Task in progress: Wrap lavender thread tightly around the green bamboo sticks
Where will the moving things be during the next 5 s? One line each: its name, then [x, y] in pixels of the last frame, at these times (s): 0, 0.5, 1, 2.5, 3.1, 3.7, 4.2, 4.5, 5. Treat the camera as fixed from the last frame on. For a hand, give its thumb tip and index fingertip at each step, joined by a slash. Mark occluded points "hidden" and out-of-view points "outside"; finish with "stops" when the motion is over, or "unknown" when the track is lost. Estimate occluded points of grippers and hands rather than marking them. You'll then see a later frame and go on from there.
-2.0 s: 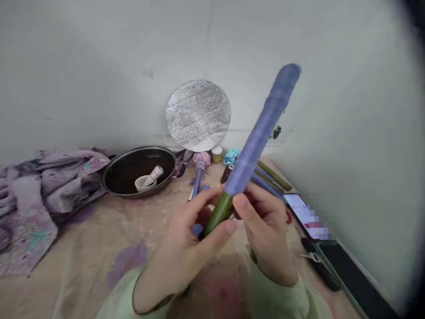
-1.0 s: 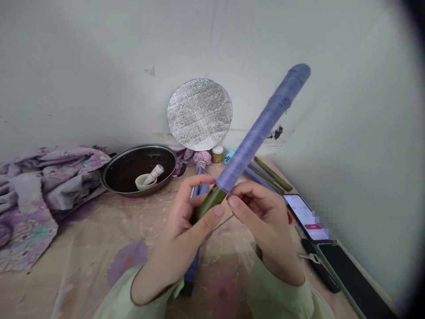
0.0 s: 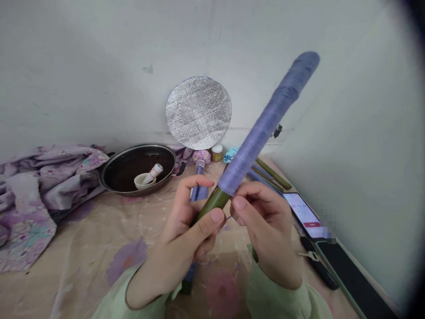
green bamboo stick wrapped in lavender thread: [249, 152] [256, 159] [263, 151] [261, 147] [250, 148] [247, 151] [247, 154] [259, 161] [259, 147]
left hand: [225, 202]/[211, 189] [215, 202]/[221, 205] [211, 197]/[201, 241] [227, 209]/[226, 191] [221, 209]/[223, 188] [212, 203]/[220, 187] [202, 200]/[222, 192] [204, 200]/[228, 180] [229, 218]/[224, 189]
right hand: [229, 195]/[234, 206] [228, 201]/[234, 217] [236, 197]/[237, 210] [223, 200]/[221, 203] [224, 200]/[223, 195] [230, 196]/[232, 209] [229, 197]/[225, 199] [237, 205]/[210, 201] [232, 188]/[222, 194]

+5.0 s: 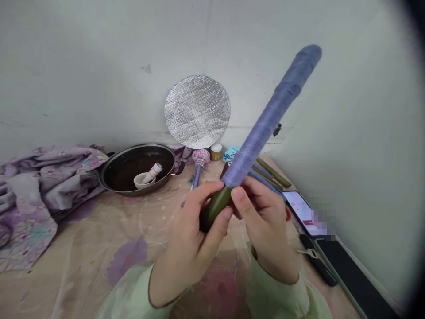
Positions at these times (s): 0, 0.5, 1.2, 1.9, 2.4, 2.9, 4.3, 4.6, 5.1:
green bamboo stick wrapped in lavender thread: [255, 144] [260, 147] [242, 142] [254, 152] [273, 150] [269, 153] [236, 149] [237, 146] [217, 127]
left hand: [226, 216]/[220, 187] [219, 212]/[223, 190] [216, 206]/[216, 186] [205, 200]/[222, 192] [216, 199]/[229, 198] [224, 211]/[237, 183] [206, 194]/[209, 201] [207, 189]/[204, 202] [186, 183]/[183, 197]
right hand: [229, 185]/[218, 191] [232, 194]/[224, 191] [238, 187]/[238, 198] [235, 193]/[231, 201] [239, 199]/[230, 200] [229, 191]/[226, 198] [210, 195]/[212, 202] [206, 200]/[211, 201] [250, 168]/[231, 162]

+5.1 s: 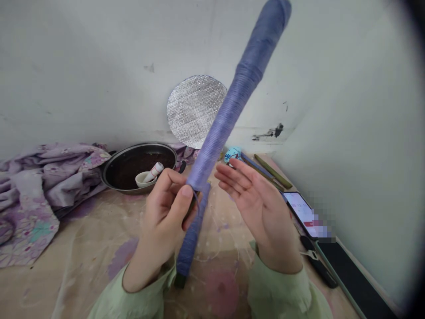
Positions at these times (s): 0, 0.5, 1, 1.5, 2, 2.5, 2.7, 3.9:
green bamboo stick wrapped in lavender thread: [221, 127] [220, 128] [232, 138] [231, 140] [232, 147] [230, 147] [229, 147] [249, 155]
left hand: [189, 181]/[186, 196] [187, 181]/[184, 195] [199, 185]/[194, 199] [198, 184]/[195, 199] [216, 200]/[201, 198] [205, 185]/[198, 196] [207, 184]/[199, 200] [211, 193]/[223, 226]
right hand: [253, 168]/[234, 161] [250, 173]/[241, 173] [200, 205]/[204, 210] [206, 203]/[214, 209] [212, 196]/[215, 203] [214, 195]/[217, 205] [211, 196]/[216, 206] [221, 198]/[219, 201]

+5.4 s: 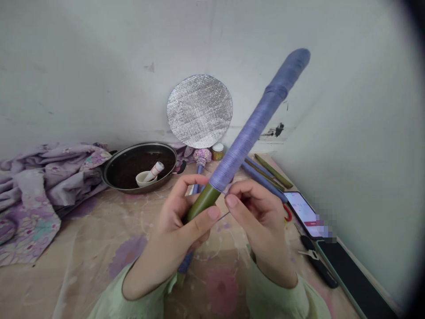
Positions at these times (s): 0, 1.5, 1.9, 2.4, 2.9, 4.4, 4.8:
green bamboo stick wrapped in lavender thread: [243, 144] [242, 159] [249, 153] [261, 154] [263, 154] [247, 156] [248, 158]
left hand: [226, 202]/[210, 186] [202, 200]/[223, 209] [204, 201]/[236, 214] [212, 199]/[238, 232] [224, 207]/[226, 192] [207, 191]/[224, 221] [211, 198]/[219, 224]
right hand: [223, 197]/[228, 207] [223, 201]/[226, 210] [220, 203]/[227, 216] [232, 205]/[224, 199] [222, 191]/[224, 197] [225, 198]/[229, 212] [223, 197]/[227, 209]

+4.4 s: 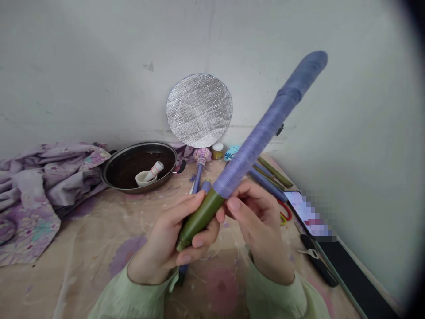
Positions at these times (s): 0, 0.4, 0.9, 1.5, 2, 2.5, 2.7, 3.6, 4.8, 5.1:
green bamboo stick wrapped in lavender thread: [247, 155] [247, 157] [243, 159] [256, 158] [274, 131] [260, 133] [243, 135] [237, 145] [238, 140] [233, 133]
left hand: [207, 190]/[224, 221] [210, 197]/[219, 224] [216, 201]/[198, 227] [224, 200]/[224, 247] [224, 197]/[228, 184] [227, 208]/[222, 198] [218, 197]/[214, 196] [211, 187]/[218, 209] [215, 194]/[208, 185] [214, 189]/[203, 185]
right hand: [224, 197]/[229, 211] [223, 197]/[226, 208] [221, 195]/[227, 207] [233, 198]/[220, 199] [223, 188]/[226, 191] [228, 195]/[227, 190] [223, 196]/[225, 178] [222, 193]/[228, 204] [225, 205]/[231, 215] [229, 199]/[233, 209]

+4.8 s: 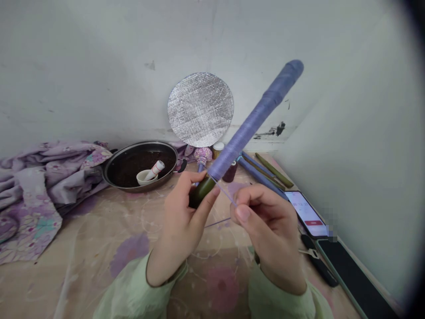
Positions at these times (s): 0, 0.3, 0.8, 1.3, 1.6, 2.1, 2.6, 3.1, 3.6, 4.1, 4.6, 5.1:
green bamboo stick wrapped in lavender thread: [240, 139] [236, 132] [233, 132] [243, 132] [244, 126] [239, 130] [239, 148] [242, 132] [242, 145] [240, 146] [242, 149] [241, 153]
left hand: [217, 193]/[210, 184] [216, 188]/[205, 184] [212, 192]/[204, 193] [211, 196]/[206, 203] [203, 191]/[207, 209] [206, 194]/[221, 203] [207, 189]/[229, 216] [213, 197]/[226, 200] [215, 191]/[221, 199] [216, 189]/[225, 204] [221, 197]/[221, 195] [212, 192]/[226, 197]
right hand: [228, 204]/[233, 214] [231, 198]/[236, 208] [222, 196]/[227, 209] [231, 190]/[231, 201] [225, 195]/[228, 206] [223, 197]/[227, 206] [225, 196]/[229, 207] [220, 194]/[225, 204] [224, 192]/[231, 204] [225, 189]/[230, 202] [227, 196]/[236, 200] [227, 197]/[239, 203]

